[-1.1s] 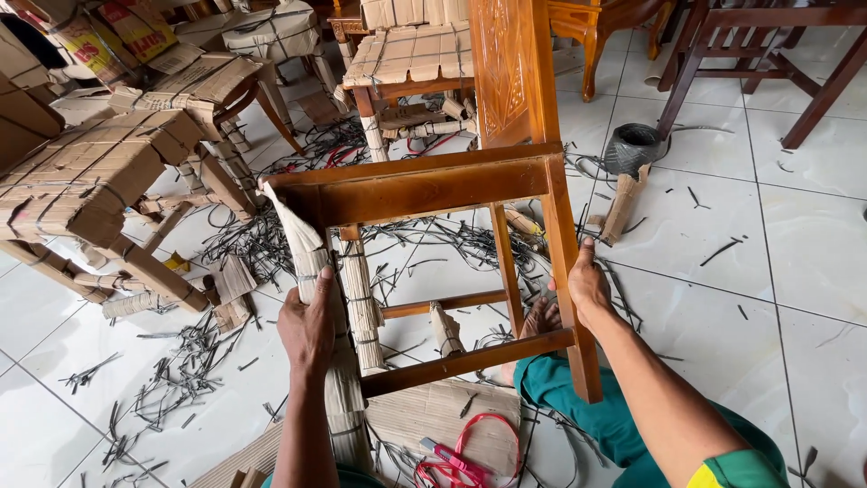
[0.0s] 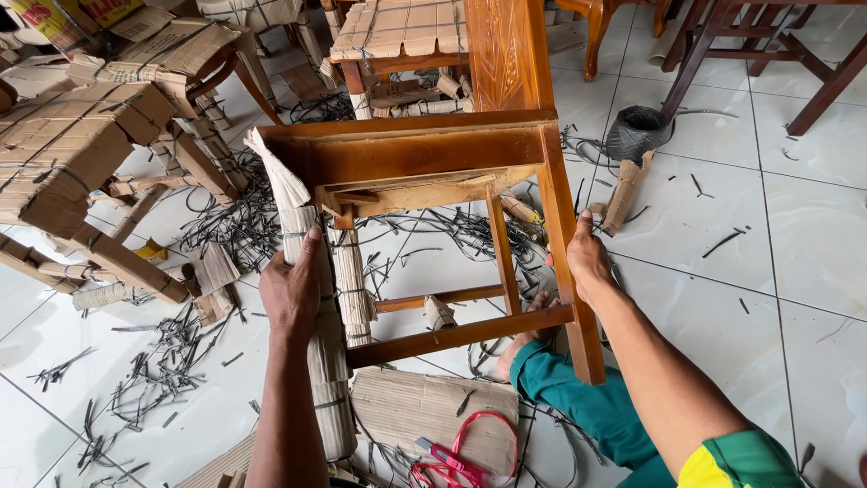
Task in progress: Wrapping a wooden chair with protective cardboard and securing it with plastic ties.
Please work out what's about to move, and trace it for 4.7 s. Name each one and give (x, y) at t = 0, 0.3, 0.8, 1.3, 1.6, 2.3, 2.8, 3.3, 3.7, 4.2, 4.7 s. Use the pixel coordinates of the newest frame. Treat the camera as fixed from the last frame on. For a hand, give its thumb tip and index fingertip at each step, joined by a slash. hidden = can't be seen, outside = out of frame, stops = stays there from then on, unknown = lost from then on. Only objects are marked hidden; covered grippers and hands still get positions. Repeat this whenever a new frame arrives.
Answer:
rectangular corrugated cardboard sheet: (433, 413) (433, 413) (433, 413) (433, 413) (433, 413) (425, 399) (467, 418) (515, 380) (499, 366) (505, 363) (501, 370)
left hand: (318, 228)/(311, 263) (326, 237)/(307, 259) (339, 289)/(291, 289) (337, 286)/(284, 275) (337, 283)/(289, 278) (340, 284)/(285, 274) (450, 326)/(443, 307) (533, 375)/(509, 317) (496, 347)/(488, 335) (481, 296)/(482, 284) (511, 323)/(510, 330)
right hand: (582, 206)/(566, 242) (588, 220)/(573, 250) (602, 284)/(599, 290) (508, 405)/(501, 400) (521, 419)/(528, 418) (486, 375)/(489, 377) (531, 378)/(530, 388) (568, 301)/(568, 317) (573, 287)/(567, 285) (530, 317)/(525, 329) (504, 321)/(517, 339)

